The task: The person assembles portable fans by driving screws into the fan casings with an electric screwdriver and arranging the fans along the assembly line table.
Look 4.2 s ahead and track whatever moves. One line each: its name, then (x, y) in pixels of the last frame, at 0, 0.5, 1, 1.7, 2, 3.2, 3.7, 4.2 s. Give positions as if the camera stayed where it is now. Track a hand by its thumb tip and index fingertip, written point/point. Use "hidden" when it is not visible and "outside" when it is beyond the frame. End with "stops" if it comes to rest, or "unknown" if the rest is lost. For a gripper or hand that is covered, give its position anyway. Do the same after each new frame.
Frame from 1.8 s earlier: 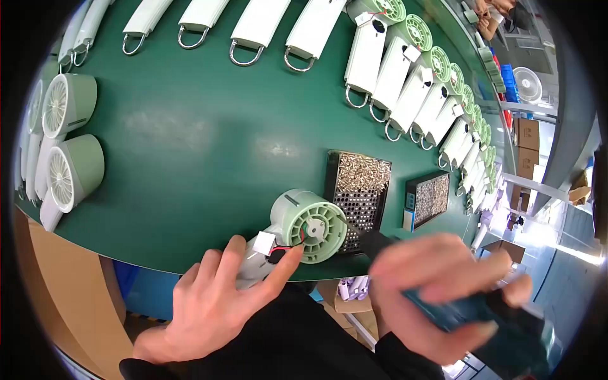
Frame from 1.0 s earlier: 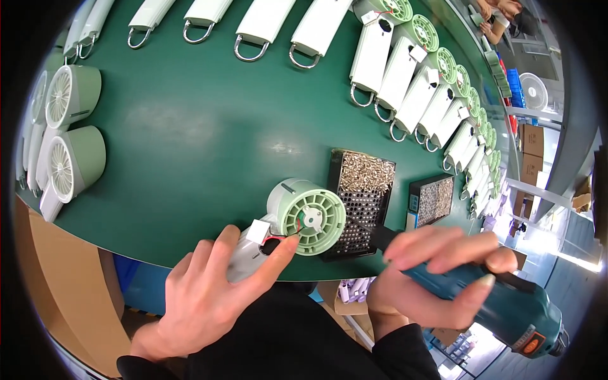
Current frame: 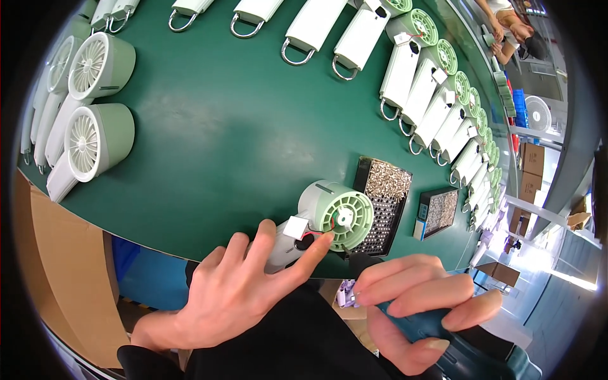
teal electric screwdriver: (447, 332) (477, 292) (469, 279) (479, 317) (473, 323) (491, 225) (484, 221) (488, 212)
green and white handheld fan: (318, 226) (316, 224) (313, 223) (318, 229) (315, 228) (288, 135) (333, 132) (342, 126)
left hand: (265, 266)/(316, 237) (266, 264)/(319, 237) (261, 260)/(315, 234) (268, 267)/(321, 239) (272, 266)/(320, 236) (274, 177)/(295, 128) (317, 174)/(336, 130) (325, 169)/(348, 123)
right hand: (421, 368)/(455, 310) (492, 299)/(504, 266) (467, 275)/(478, 242) (518, 353)/(539, 289) (463, 336)/(493, 268) (500, 214)/(496, 203) (491, 211)/(488, 199) (496, 197)/(482, 197)

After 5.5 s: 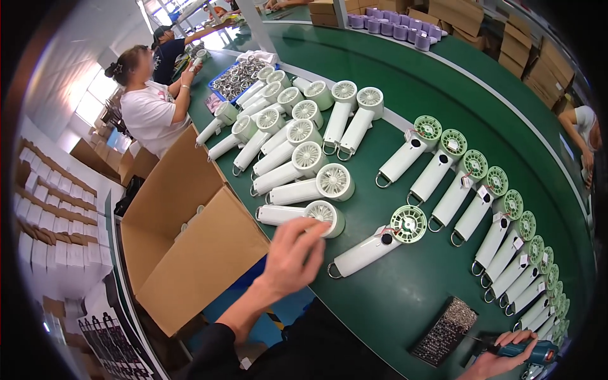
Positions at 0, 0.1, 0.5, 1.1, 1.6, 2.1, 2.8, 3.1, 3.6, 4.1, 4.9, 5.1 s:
teal electric screwdriver: (521, 350) (521, 350) (519, 347) (518, 361) (515, 363) (520, 366) (526, 364) (524, 366) (519, 363) (525, 374) (527, 360) (526, 354)
pair of green and white fans: (423, 159) (423, 159) (423, 159) (428, 150) (450, 108) (473, 102) (514, 134) stops
pair of green and white fans: (470, 195) (470, 195) (470, 195) (470, 195) (470, 195) (470, 195) (472, 181) (467, 169) (438, 75) (472, 105) stops
pair of green and white fans: (505, 239) (505, 239) (505, 239) (505, 239) (505, 239) (505, 239) (505, 239) (505, 239) (505, 239) (505, 239) (496, 218) (499, 214)
left hand: (318, 241)/(326, 223) (291, 226)/(297, 205) (316, 195)/(316, 175) (428, 176)/(413, 152) (444, 128)/(430, 100) (470, 117)/(456, 93) (463, 214)/(460, 178) (461, 199)/(454, 168) (444, 95)/(428, 78) (496, 165)/(498, 152) (476, 243)/(484, 214) (485, 240)/(488, 210)
right hand: (536, 344)/(523, 337) (534, 344)/(523, 337) (533, 340)/(531, 329) (529, 354)/(529, 343) (530, 358)/(528, 346) (528, 359)/(522, 352) (533, 352)/(534, 341) (535, 354)/(533, 345) (531, 357)/(530, 349) (532, 365)/(532, 355) (539, 349)/(531, 346) (539, 343)/(536, 335)

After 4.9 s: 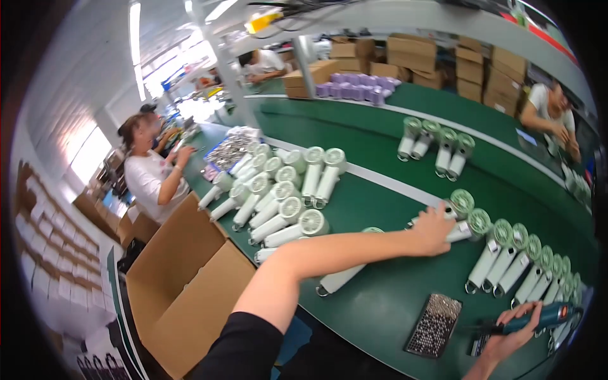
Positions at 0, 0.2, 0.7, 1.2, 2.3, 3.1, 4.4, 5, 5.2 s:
teal electric screwdriver: (534, 319) (528, 315) (526, 329) (532, 325) (538, 319) (532, 325) (541, 333) (547, 320) (546, 321)
pair of green and white fans: (456, 220) (459, 215) (393, 129) (408, 133) (443, 140) stops
pair of green and white fans: (498, 256) (498, 256) (498, 256) (498, 256) (487, 224) (375, 123) (411, 136) stops
pair of green and white fans: (527, 269) (527, 269) (527, 269) (527, 269) (527, 269) (527, 269) (524, 234) (374, 98) (371, 112)
left hand: (445, 247)/(446, 223) (452, 242)/(448, 217) (396, 139)/(382, 130) (412, 145)/(403, 128) (480, 247)/(480, 221) (386, 135)/(374, 120) (509, 258)/(508, 234) (380, 113)/(364, 102) (376, 126)/(360, 118)
right hand: (542, 304)/(531, 306) (539, 299)/(532, 295) (540, 321)/(536, 316) (543, 317)/(537, 312) (543, 306)/(537, 302) (539, 317)/(535, 311) (549, 313)/(539, 313) (558, 309)/(547, 309) (556, 309)/(550, 302)

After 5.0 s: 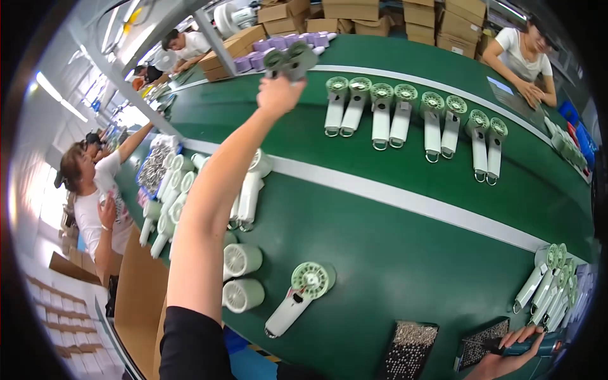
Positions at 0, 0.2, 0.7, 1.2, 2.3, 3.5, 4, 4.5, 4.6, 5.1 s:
teal electric screwdriver: (530, 346) (529, 345) (519, 351) (530, 358) (527, 353) (518, 335) (520, 346) (530, 353) (532, 356) (543, 338)
pair of green and white fans: (287, 68) (290, 85) (343, 112) stops
pair of green and white fans: (538, 275) (538, 275) (538, 275) (539, 273) (443, 95) (290, 102) (388, 119) stops
pair of green and white fans: (554, 290) (554, 290) (554, 290) (554, 290) (554, 290) (554, 290) (554, 290) (554, 290) (554, 290) (545, 243)
left hand: (306, 81)/(285, 72) (306, 96)/(287, 90) (345, 92)/(334, 76) (530, 291)/(535, 264) (444, 126)/(421, 103) (294, 91)/(287, 89) (386, 109)/(383, 102) (516, 304)/(528, 294) (522, 289)/(527, 282) (538, 258)/(536, 232)
right hand: (544, 334)/(532, 333) (542, 331)/(537, 322) (530, 345)/(532, 332) (538, 347)/(531, 342) (538, 344)/(535, 335) (526, 324)/(521, 315) (521, 330)/(518, 323) (533, 342)/(535, 335) (539, 335)/(545, 329) (536, 339)/(547, 338)

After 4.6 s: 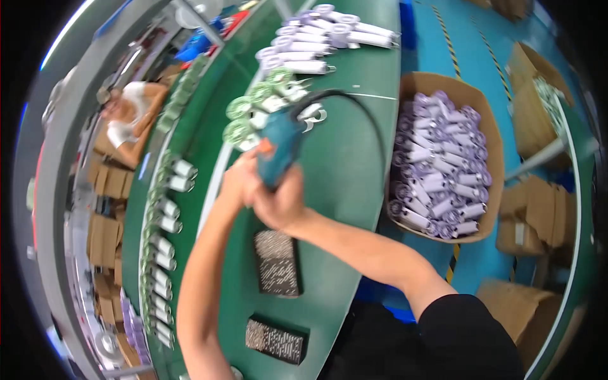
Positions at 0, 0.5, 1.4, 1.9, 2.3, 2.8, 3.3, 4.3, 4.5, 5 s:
teal electric screwdriver: (277, 150) (218, 181) (304, 144) (319, 122) (289, 150) (225, 138) (251, 169) (300, 124) (307, 113) (339, 97)
pair of green and white fans: (247, 125) (219, 135) (108, 256) (137, 337) (146, 319) stops
pair of green and white fans: (283, 97) (283, 97) (283, 97) (283, 97) (283, 97) (283, 97) (276, 95) (176, 177) (125, 275) (152, 338)
left hand: (242, 175)/(243, 160) (238, 135)/(223, 138) (125, 252)/(129, 259) (152, 332)/(148, 340) (159, 340)/(150, 344) (161, 210)/(151, 202) (298, 93)/(274, 98) (196, 192)/(179, 187) (139, 276)/(132, 283) (156, 330)/(152, 338)
right hand: (218, 188)/(224, 168) (216, 199)/(225, 162) (291, 133)/(278, 129) (319, 91)/(307, 101) (280, 122)/(272, 131) (212, 163)/(227, 156) (234, 181)/(243, 147) (271, 130)/(275, 119) (278, 121)/(288, 118) (329, 81)/(336, 68)

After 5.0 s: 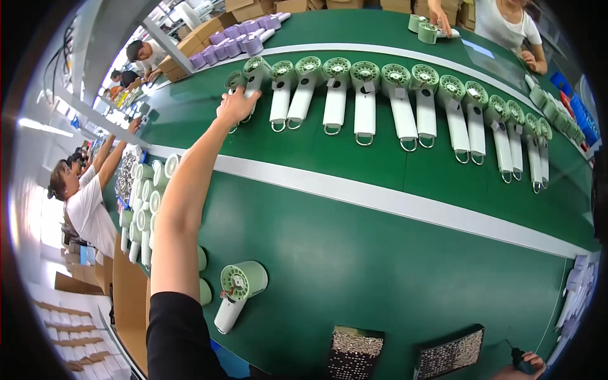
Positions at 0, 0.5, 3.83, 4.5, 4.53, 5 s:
pair of green and white fans: (244, 87) (304, 106) stops
left hand: (260, 94)/(244, 86) (243, 97)/(234, 80) outside outside outside unknown
right hand: (536, 359)/(541, 361) (545, 351)/(540, 348) unknown

